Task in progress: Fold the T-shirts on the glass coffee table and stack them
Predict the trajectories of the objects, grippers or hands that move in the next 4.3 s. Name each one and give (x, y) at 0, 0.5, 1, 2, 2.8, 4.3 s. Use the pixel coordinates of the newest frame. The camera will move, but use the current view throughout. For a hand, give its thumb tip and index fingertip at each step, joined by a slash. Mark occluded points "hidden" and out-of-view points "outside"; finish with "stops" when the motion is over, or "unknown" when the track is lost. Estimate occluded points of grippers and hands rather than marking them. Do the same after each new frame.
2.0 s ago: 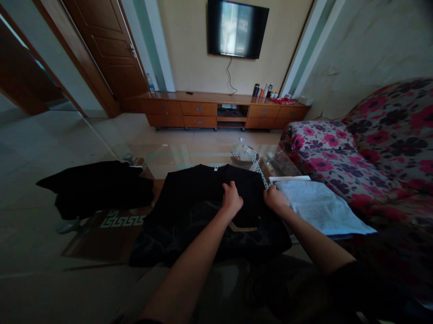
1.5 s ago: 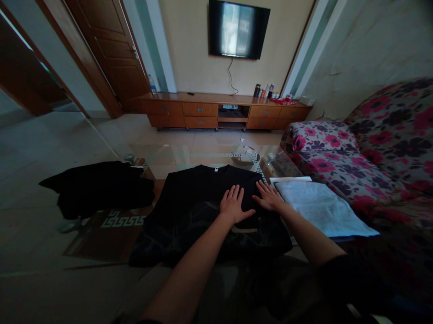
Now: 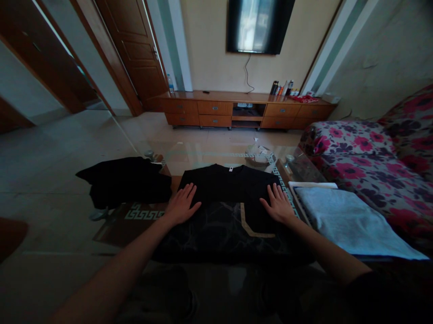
left hand: (199, 203)/(197, 187) (195, 188)/(196, 185) (196, 211)/(197, 195) (192, 200)/(185, 184) (165, 243)/(152, 257) (171, 215)/(174, 216)
right hand: (262, 199)/(269, 186) (263, 187)/(268, 180) (261, 204)/(266, 191) (262, 191)/(272, 181) (289, 233)/(300, 250) unknown

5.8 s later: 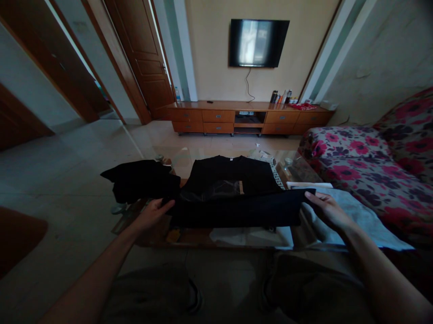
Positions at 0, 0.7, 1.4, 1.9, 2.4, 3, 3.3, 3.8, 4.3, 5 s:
black T-shirt with chest pattern: (233, 195) (233, 209) (232, 215) (233, 205) (232, 204) stops
left hand: (175, 202)/(176, 202) (138, 237)/(142, 233) (155, 226)/(158, 224) (181, 191)/(179, 195) (179, 193)/(180, 188) (183, 197)/(188, 185) (187, 197)/(188, 187) stops
right hand: (306, 195)/(298, 196) (341, 236)/(334, 231) (320, 227)/(313, 225) (289, 194)/(291, 197) (288, 198)/(284, 196) (286, 203)/(281, 194) stops

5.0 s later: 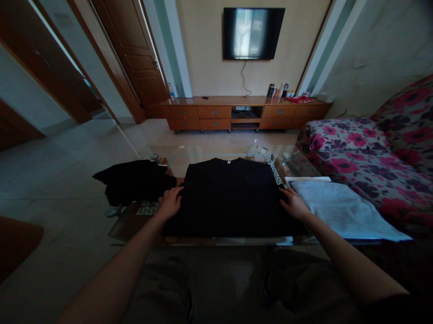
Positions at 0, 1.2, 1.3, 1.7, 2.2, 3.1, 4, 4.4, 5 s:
black T-shirt with chest pattern: (230, 199) (229, 196) (229, 195) (230, 192) (229, 196) (230, 201) (230, 204) (230, 207) (231, 209)
left hand: (180, 196)/(184, 188) (197, 201)/(198, 190) (200, 199)/(200, 188) (231, 217)/(231, 200) (207, 215)/(204, 197) (221, 206)/(221, 193) (194, 199)/(186, 187) (195, 198)/(188, 186) (194, 177)/(188, 171)
right hand: (281, 200)/(279, 188) (264, 199)/(265, 188) (262, 197)/(263, 186) (224, 211)/(226, 196) (252, 213)/(249, 199) (238, 205)/(239, 191) (271, 197)/(277, 186) (270, 197)/(278, 187) (269, 174)/(275, 168)

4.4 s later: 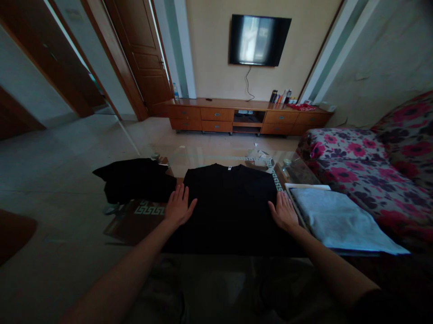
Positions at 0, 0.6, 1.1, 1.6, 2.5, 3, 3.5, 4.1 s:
black T-shirt with chest pattern: (230, 211) (231, 212) (232, 213) (231, 208) (231, 226) (233, 225) (232, 226) (237, 228)
left hand: (196, 199)/(188, 188) (195, 178)/(189, 172) (195, 169)/(193, 168) (189, 176)/(189, 174) (197, 244)/(206, 238) (202, 243)/(206, 241) (201, 250)/(203, 247) (199, 206)/(199, 200)
right hand: (270, 203)/(279, 193) (270, 179)/(276, 174) (265, 171)/(268, 172) (283, 178)/(282, 177) (273, 248)/(267, 238) (268, 245)/(265, 244) (269, 251)/(266, 249) (285, 201)/(287, 199)

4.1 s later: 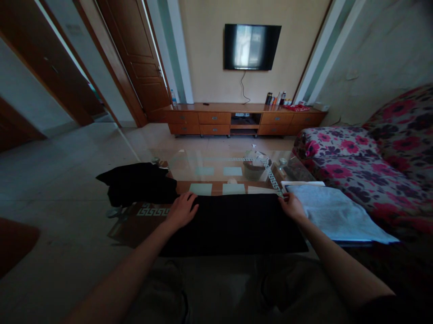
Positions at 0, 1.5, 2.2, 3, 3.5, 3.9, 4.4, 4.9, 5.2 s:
black T-shirt with chest pattern: (235, 224) (230, 224) (229, 224) (226, 223) (226, 224) (226, 224) (230, 224) (229, 219) (229, 217)
left hand: (198, 205)/(199, 199) (218, 199)/(216, 198) (223, 197)/(221, 197) (220, 195)/(214, 194) (221, 198)/(218, 190) (218, 201)/(213, 188) (202, 203)/(195, 191) (198, 197)/(194, 187) (211, 209)/(209, 196)
right hand: (280, 197)/(282, 195) (252, 204)/(247, 194) (233, 200)/(234, 195) (229, 195)/(236, 195) (225, 198)/(229, 190) (227, 206)/(231, 192) (258, 203)/(267, 192) (260, 198)/(270, 188) (250, 207)/(258, 194)

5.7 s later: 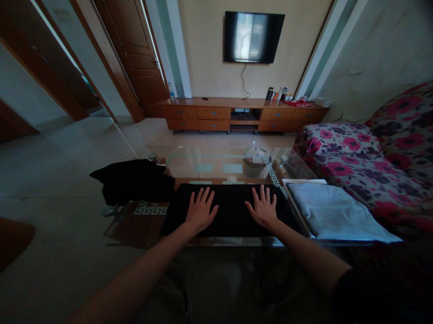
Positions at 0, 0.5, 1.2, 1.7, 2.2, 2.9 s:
black T-shirt with chest pattern: (231, 210) (230, 210) (228, 210) (227, 210) (228, 210) (251, 207)
left hand: (217, 207)/(215, 193) (209, 202)/(205, 190) (190, 198)/(179, 189) (181, 205)/(171, 204) (182, 201)/(181, 202) (232, 209)/(233, 197)

